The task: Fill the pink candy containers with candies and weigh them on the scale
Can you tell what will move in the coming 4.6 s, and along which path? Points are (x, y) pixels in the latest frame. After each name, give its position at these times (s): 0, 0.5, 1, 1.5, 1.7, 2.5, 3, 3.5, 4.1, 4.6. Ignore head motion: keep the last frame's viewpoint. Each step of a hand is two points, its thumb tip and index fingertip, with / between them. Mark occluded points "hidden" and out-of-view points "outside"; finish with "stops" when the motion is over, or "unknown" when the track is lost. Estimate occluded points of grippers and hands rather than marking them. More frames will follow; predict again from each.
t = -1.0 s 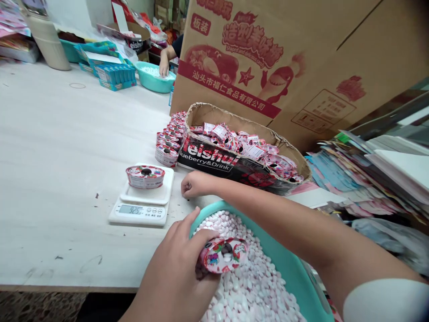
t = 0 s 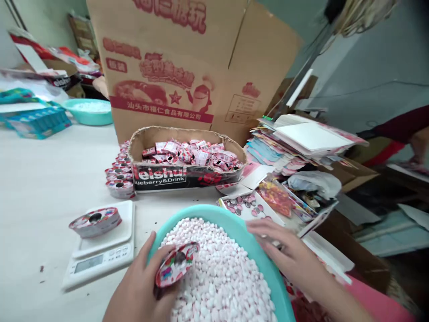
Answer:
pink oval candy container: (96, 222) (96, 222) (96, 222) (96, 222) (96, 222) (96, 222) (97, 220) (156, 174) (208, 188) (189, 185)
pink oval candy container: (177, 266) (177, 225) (167, 190) (4, 247) outside outside (2, 283) outside outside (5, 284)
teal basin of candies: (216, 276) (203, 237) (193, 219) (198, 217) stops
left hand: (165, 275)/(172, 248) (165, 229)/(175, 209) (174, 193)/(169, 185) (10, 249)/outside outside (14, 291)/outside (21, 289)/outside (23, 282)/outside (27, 284)/outside (24, 284)/outside
right hand: (258, 239)/(244, 233) (243, 243)/(237, 230) (226, 213)/(220, 212) (224, 216)/(218, 216) (223, 214)/(220, 217) (100, 226)/(87, 209) (104, 230)/(84, 205) (156, 181)/(143, 169) (217, 192)/(211, 188) (188, 189)/(184, 178)

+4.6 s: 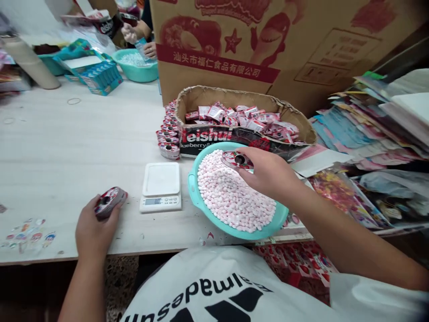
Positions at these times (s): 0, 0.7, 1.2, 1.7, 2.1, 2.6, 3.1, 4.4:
pink oval candy container: (237, 161) (155, 172) stops
left hand: (119, 205)/(97, 196) (118, 205)/(96, 196) (121, 204)/(109, 202) (121, 204)/(106, 199) (121, 205)/(107, 200) (120, 205)/(109, 201) (119, 206)/(109, 202) (117, 207)/(91, 196)
right hand: (236, 166)/(232, 153) (168, 169)/(164, 151) (227, 191)/(227, 186) (229, 187)/(230, 189) (233, 181)/(233, 182) (221, 168)/(221, 170) (153, 164)/(155, 164) (248, 182)/(250, 180)

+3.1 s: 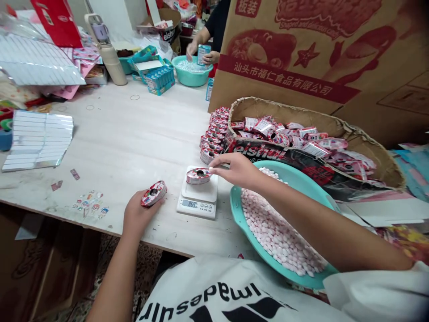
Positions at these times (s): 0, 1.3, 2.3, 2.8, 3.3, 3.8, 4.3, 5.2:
pink oval candy container: (199, 175) (199, 175) (205, 159) stops
pink oval candy container: (153, 193) (152, 194) (169, 190) (162, 191) (155, 192) (201, 174) stops
left hand: (162, 199)/(154, 192) (161, 199)/(144, 183) (202, 161)/(202, 156) (204, 160)/(205, 158) (155, 196)/(146, 181) (197, 178)/(197, 168) (190, 173)/(184, 155) (150, 190)/(147, 186)
right hand: (209, 169)/(209, 170) (307, 215)/(307, 212) (335, 226)/(332, 218) (338, 226)/(333, 217) (337, 227)/(333, 217) (340, 228)/(333, 220) (319, 229)/(315, 215) (289, 218)/(285, 217)

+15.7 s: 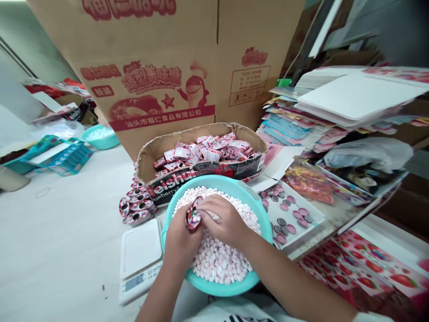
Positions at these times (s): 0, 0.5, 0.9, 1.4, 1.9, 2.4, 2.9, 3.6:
pink oval candy container: (194, 215) (196, 216) (198, 216) (198, 214) (193, 212) (130, 242) (133, 242) (133, 242)
left hand: (198, 220)/(195, 202) (198, 221)/(196, 203) (198, 221)/(197, 203) (199, 221)/(198, 203) (199, 216)/(193, 201) (137, 244)/(128, 231) (74, 303)/(79, 285) outside
right hand: (202, 211)/(194, 211) (201, 212)/(198, 202) (199, 218)/(197, 195) (200, 220)/(197, 194) (207, 197)/(202, 191) (204, 233)/(201, 207) (205, 229)/(202, 218) (207, 207)/(208, 206)

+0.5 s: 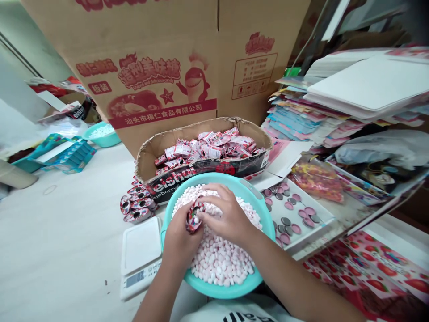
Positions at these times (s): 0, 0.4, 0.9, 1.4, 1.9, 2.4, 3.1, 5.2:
pink oval candy container: (195, 216) (197, 216) (197, 214) (191, 213) (129, 242) (133, 241) (133, 241) (129, 174)
left hand: (197, 222)/(195, 203) (197, 222)/(196, 203) (198, 222)/(196, 203) (197, 216)/(191, 201) (136, 244)/(127, 230) (76, 299)/(82, 282) (62, 321)/(55, 320) (130, 168)/(128, 170)
right hand: (199, 213)/(196, 203) (197, 219)/(195, 196) (198, 221)/(196, 194) (206, 197)/(201, 190) (203, 234)/(201, 207) (204, 230)/(202, 218) (207, 207)/(209, 206) (208, 194)/(208, 199)

